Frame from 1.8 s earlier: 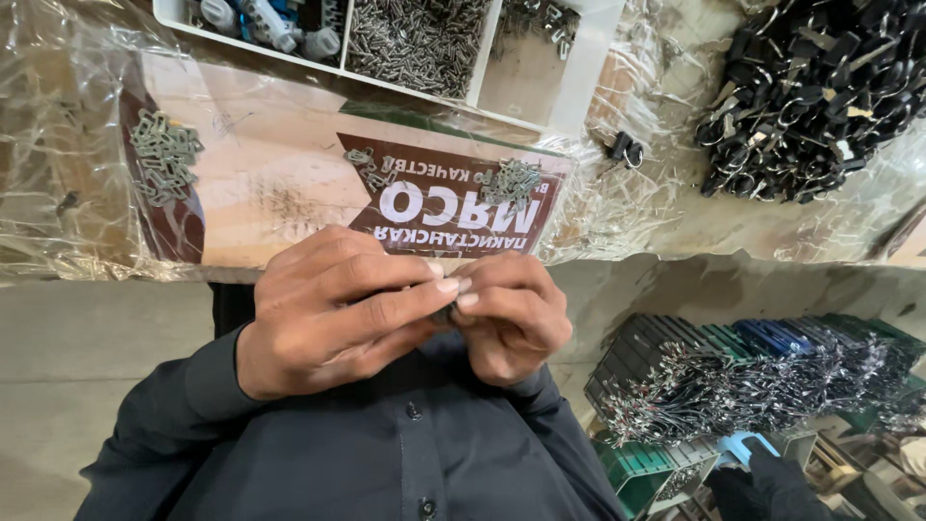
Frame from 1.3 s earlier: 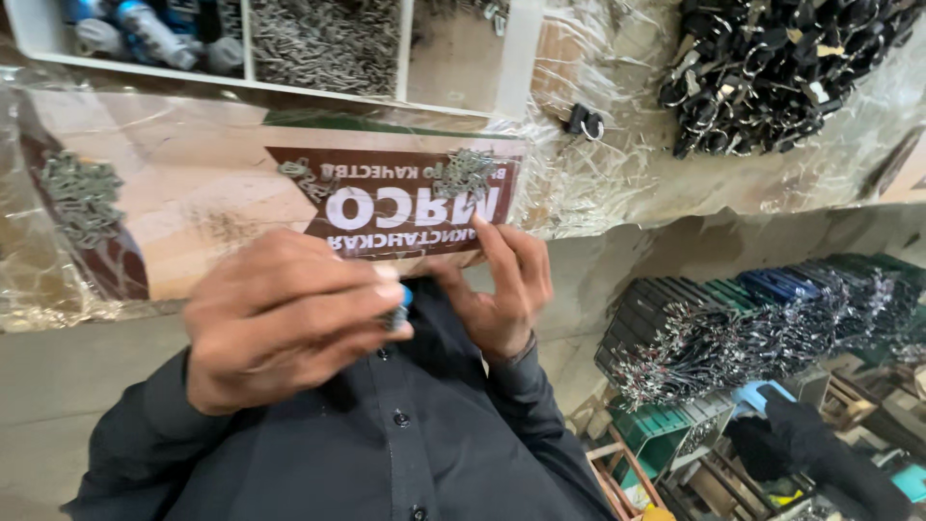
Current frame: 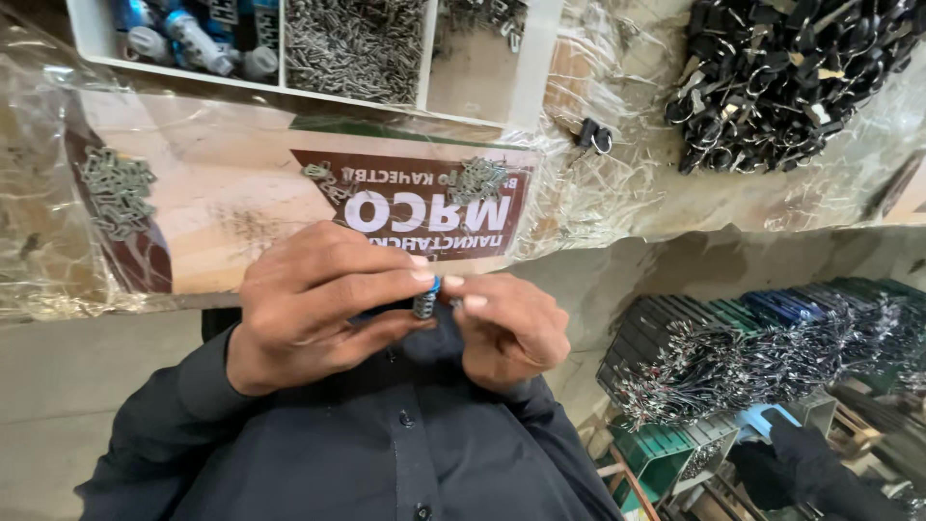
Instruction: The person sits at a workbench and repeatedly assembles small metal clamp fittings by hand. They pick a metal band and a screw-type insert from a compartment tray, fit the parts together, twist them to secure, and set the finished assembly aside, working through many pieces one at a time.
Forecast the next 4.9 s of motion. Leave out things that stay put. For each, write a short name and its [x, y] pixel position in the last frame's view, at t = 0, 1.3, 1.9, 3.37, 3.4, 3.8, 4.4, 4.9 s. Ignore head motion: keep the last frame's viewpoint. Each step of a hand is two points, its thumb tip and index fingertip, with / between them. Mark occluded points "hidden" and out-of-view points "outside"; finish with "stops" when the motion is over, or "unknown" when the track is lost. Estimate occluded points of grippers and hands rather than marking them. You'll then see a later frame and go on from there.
lock cylinder with blue cap: [427, 297] [438, 294] [423, 286] [361, 283] [342, 277] [321, 276] [385, 271] [396, 274]
left hand: [421, 319]/[420, 274] [431, 310]/[434, 272] [426, 310]/[417, 267] [369, 301]/[339, 271] [355, 298]/[320, 265] [337, 289]/[296, 252] [388, 293]/[370, 254] [390, 290]/[382, 255]
right hand: [454, 301]/[471, 294] [446, 312]/[455, 306] [470, 245]/[487, 237] [388, 268]/[404, 230] [376, 261]/[397, 217] [378, 285]/[385, 243] [419, 273]/[429, 268] [415, 278]/[420, 262]

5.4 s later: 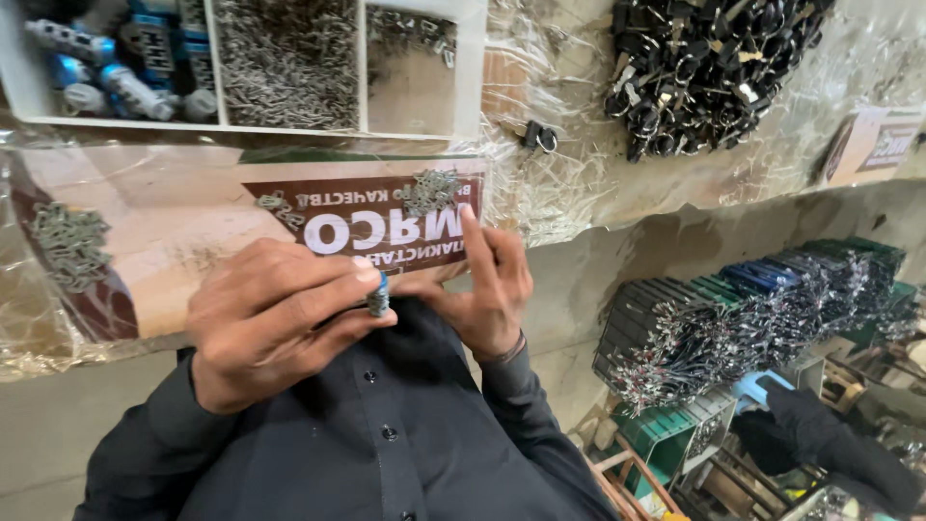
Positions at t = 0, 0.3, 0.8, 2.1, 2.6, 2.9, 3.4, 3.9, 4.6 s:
lock cylinder with blue cap: [378, 294] [371, 291] [396, 296] [412, 318] [131, 322] [211, 295] [326, 271] [356, 265] [377, 276]
left hand: [385, 316]/[367, 278] [389, 315]/[369, 275] [399, 321]/[382, 281] [403, 341]/[396, 307] [98, 357]/outside [167, 338]/[53, 336] [285, 323]/[225, 300] [319, 316]/[275, 286] [346, 313]/[310, 278]
right hand: [408, 278]/[466, 217] [428, 298]/[437, 278] [414, 313]/[427, 307] [427, 319]/[422, 289] [183, 319]/[133, 223] [229, 314]/[204, 241] [355, 268]/[355, 254] [386, 280]/[384, 265] [364, 290]/[368, 289]

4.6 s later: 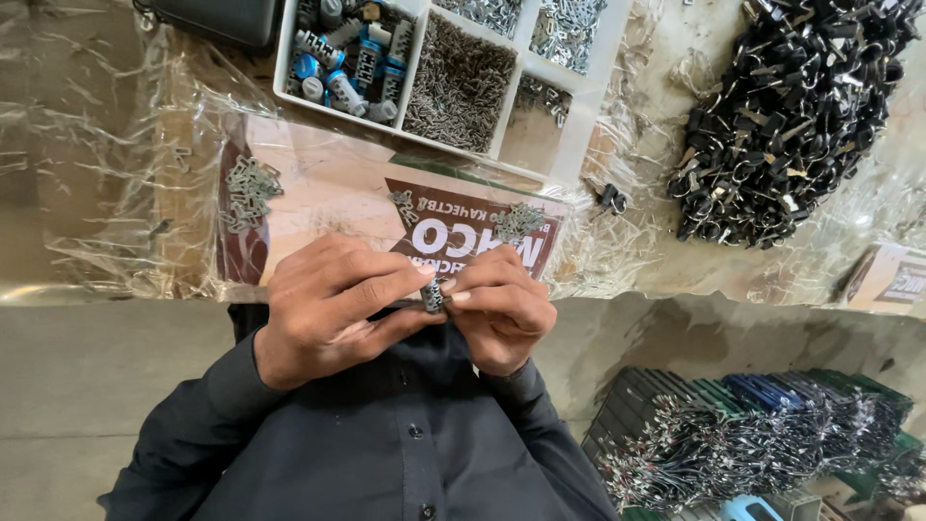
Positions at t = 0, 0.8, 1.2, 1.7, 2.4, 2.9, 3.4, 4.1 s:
lock cylinder with blue cap: [433, 295] hidden hidden [470, 257] [413, 246] outside outside outside
black-headed keys on a ring: [612, 198] [612, 198] [615, 235] [510, 247] [455, 243] hidden hidden hidden
left hand: [433, 311]/[422, 272] [426, 293]/[452, 268] [444, 266]/[463, 241] [443, 264]/[461, 248] [409, 259]/[392, 228] [361, 239]/[342, 224] [349, 237]/[331, 225] [327, 142]/[327, 115]
right hand: [444, 298]/[456, 295] [506, 271]/[515, 250] [619, 251]/[628, 228] [504, 256]/[512, 233] [443, 255]/[447, 225] [630, 70]/outside outside [629, 195]/[640, 180]

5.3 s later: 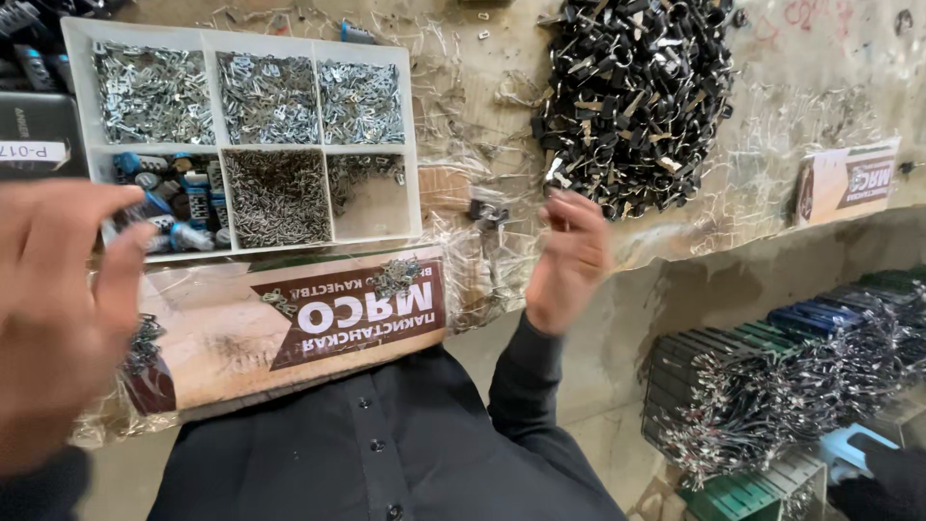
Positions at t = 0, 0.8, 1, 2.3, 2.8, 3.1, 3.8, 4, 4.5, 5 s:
lock cylinder with blue cap: hidden [228, 200] [252, 202] [240, 216] [263, 215] [261, 207] [248, 205] [245, 205] [252, 210] [258, 212]
left hand: [158, 240]/[151, 224] [243, 221]/[199, 178] [259, 220]/[232, 174] [243, 237]/[221, 201] [268, 234]/[246, 197] [268, 231]/[242, 189] [262, 225]/[219, 187] [259, 227]/[222, 185] [260, 230]/[230, 187] [255, 232]/[235, 191]
right hand: [531, 228]/[547, 202] [321, 186]/[325, 153] [278, 175]/[275, 157] [271, 201]/[278, 173] [278, 175]/[268, 154] [297, 184]/[290, 161] [276, 178]/[270, 157] [287, 166]/[286, 156] [290, 206]/[287, 199] [296, 202]/[301, 187]

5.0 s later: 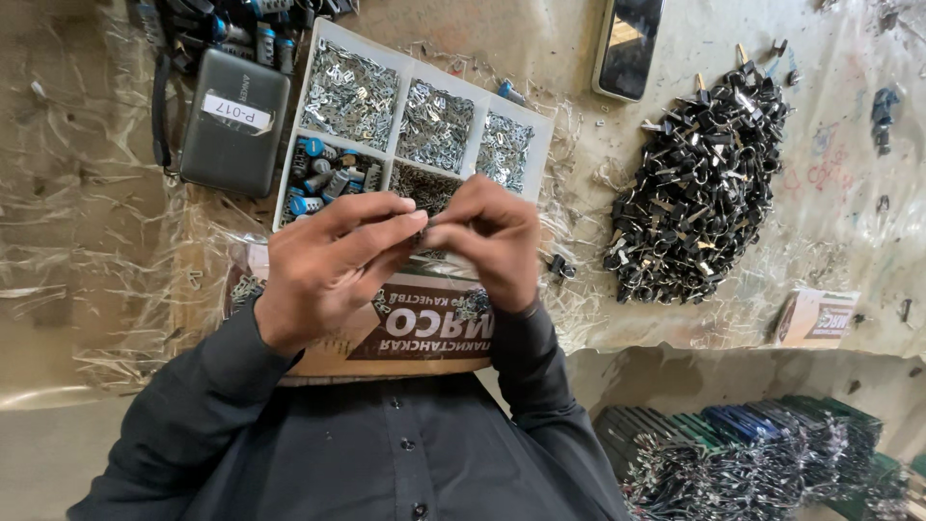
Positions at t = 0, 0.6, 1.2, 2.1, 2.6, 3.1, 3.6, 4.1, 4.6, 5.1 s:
lock cylinder with blue cap: [418, 232] [408, 217] [411, 228] [414, 227] [413, 232] [409, 215] [403, 212] [408, 218] stops
left hand: [401, 245]/[416, 212] [398, 239]/[405, 196] [386, 239]/[414, 207] [400, 247]/[415, 209] [405, 250]/[412, 209] [395, 232]/[409, 194] [402, 231]/[394, 185] [401, 238]/[400, 201] stops
right hand: [427, 225]/[438, 214] [427, 226]/[429, 216] [417, 238]/[422, 222] [418, 237]/[427, 229] [428, 217]/[445, 197] [421, 197]/[426, 179] [414, 196]/[421, 173] [414, 190]/[416, 178] [424, 192]/[430, 177] [417, 228]/[416, 215]

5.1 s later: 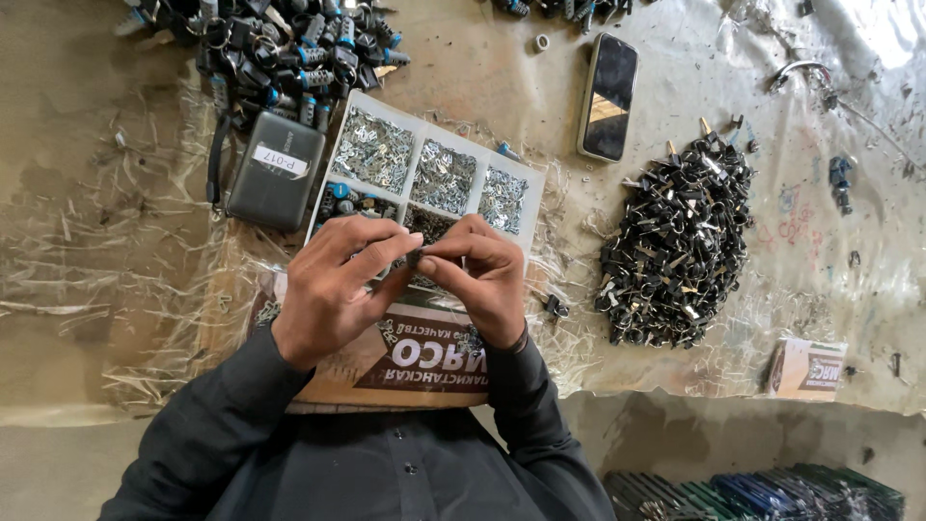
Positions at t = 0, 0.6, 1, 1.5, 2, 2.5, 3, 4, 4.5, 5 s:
lock cylinder with blue cap: [414, 256] [415, 261] [414, 253] [414, 252] [413, 257] [412, 275] [427, 354] [153, 436] [381, 427] [417, 414]
left hand: [409, 267]/[413, 237] [411, 270]/[418, 246] [410, 270]/[410, 237] [413, 268]/[409, 237] [410, 267]/[411, 238] [415, 283]/[412, 255] [427, 372]/[423, 341] [206, 444]/[105, 421] [386, 442]/[376, 400] [413, 427]/[414, 394]
right hand: [425, 266]/[425, 255] [433, 254]/[448, 245] [439, 230]/[443, 217] [434, 259]/[434, 248] [434, 265]/[442, 247] [461, 271]/[469, 257] [419, 374]/[438, 355] [289, 409]/[304, 338] [402, 451]/[400, 432] [440, 411]/[446, 404]

